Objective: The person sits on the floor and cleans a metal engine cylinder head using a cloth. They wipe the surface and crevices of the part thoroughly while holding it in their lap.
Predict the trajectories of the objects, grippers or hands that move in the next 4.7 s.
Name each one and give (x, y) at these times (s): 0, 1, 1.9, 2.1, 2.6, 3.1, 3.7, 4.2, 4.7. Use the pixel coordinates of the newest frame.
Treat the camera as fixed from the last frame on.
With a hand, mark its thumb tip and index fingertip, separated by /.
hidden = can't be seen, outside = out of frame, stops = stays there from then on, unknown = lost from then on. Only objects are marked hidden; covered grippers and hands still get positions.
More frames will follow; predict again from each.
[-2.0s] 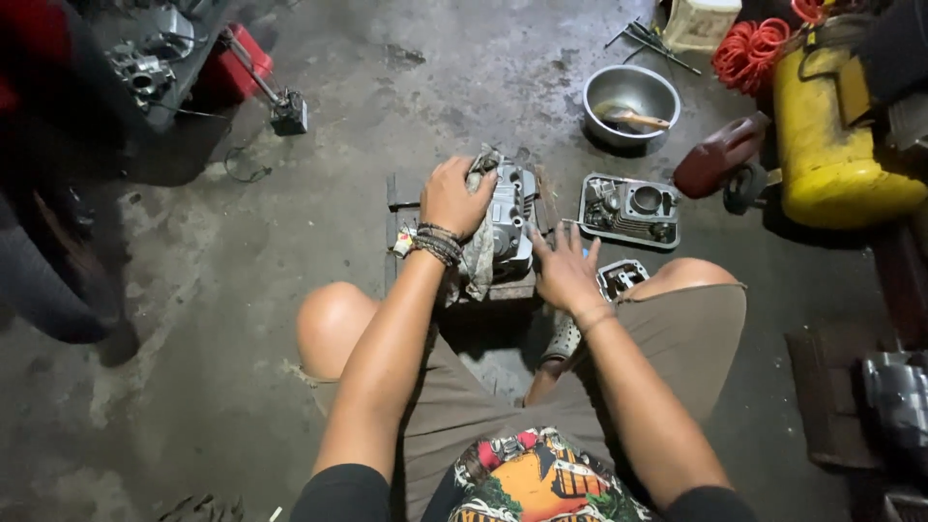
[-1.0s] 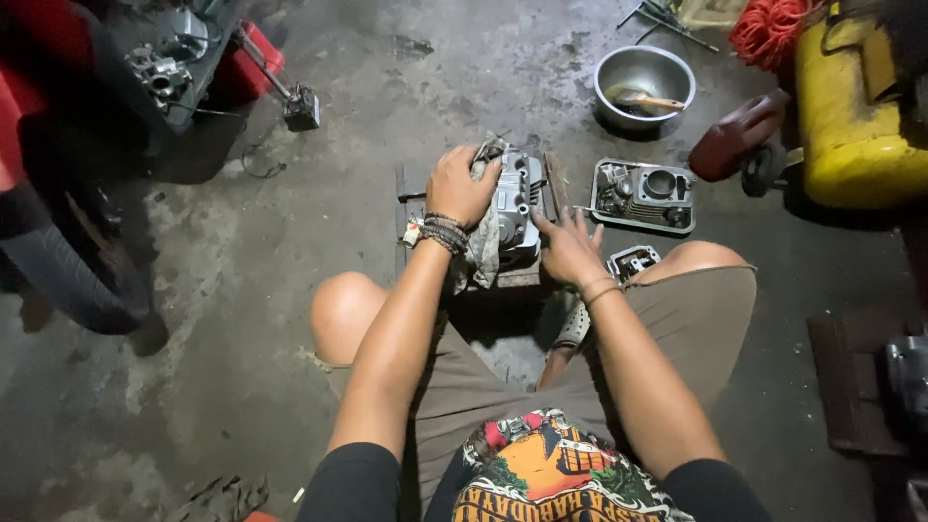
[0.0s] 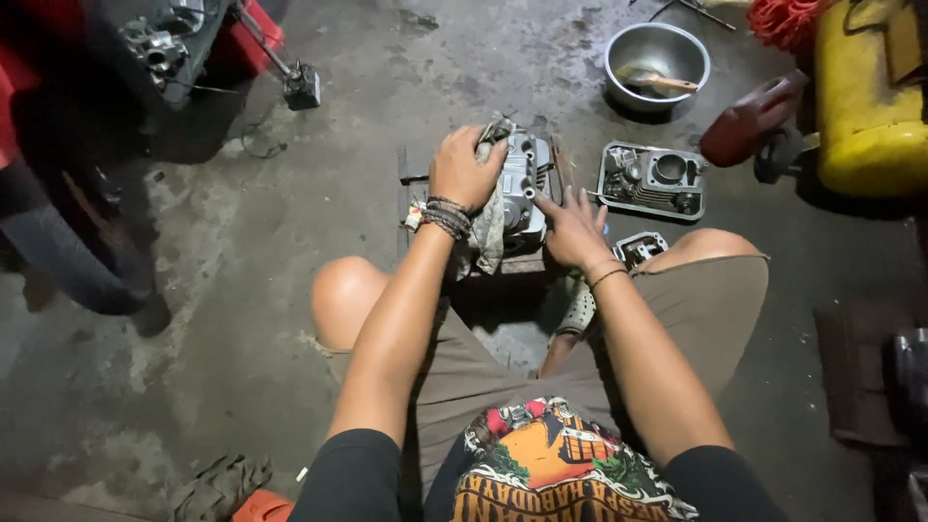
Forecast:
right hand: (548, 235)/(533, 194) (555, 254)/(546, 203) (556, 245)/(547, 197) (558, 260)/(547, 210) (559, 241)/(538, 206) (567, 236)/(537, 200) (575, 248)/(537, 194) (557, 254)/(543, 204) (564, 251)/(541, 194)

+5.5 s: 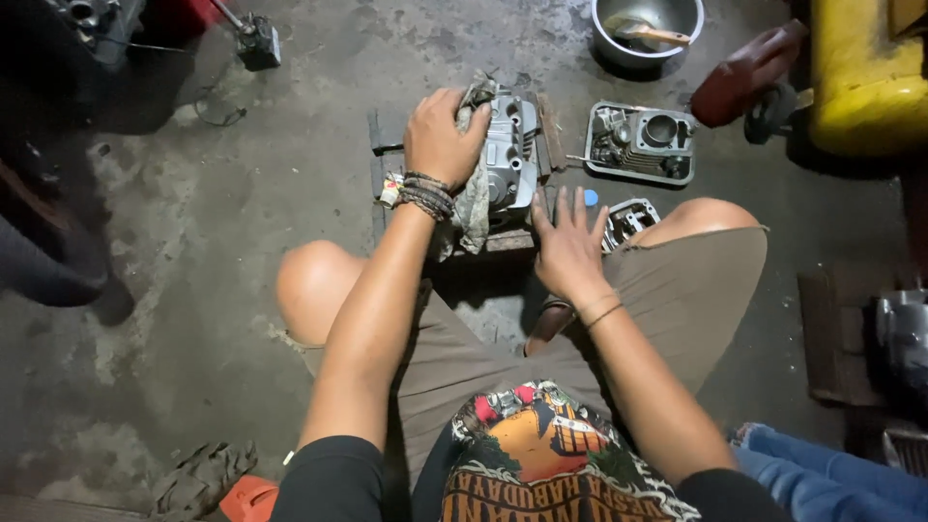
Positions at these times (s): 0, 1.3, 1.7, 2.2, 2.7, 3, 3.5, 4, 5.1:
right hand: (551, 253)/(535, 194) (538, 232)/(531, 177) (540, 223)/(534, 169) (549, 232)/(541, 180) (537, 213)/(535, 189) (534, 196)/(541, 182) (520, 164)/(555, 145) (523, 171)/(556, 148) (529, 184)/(565, 158)

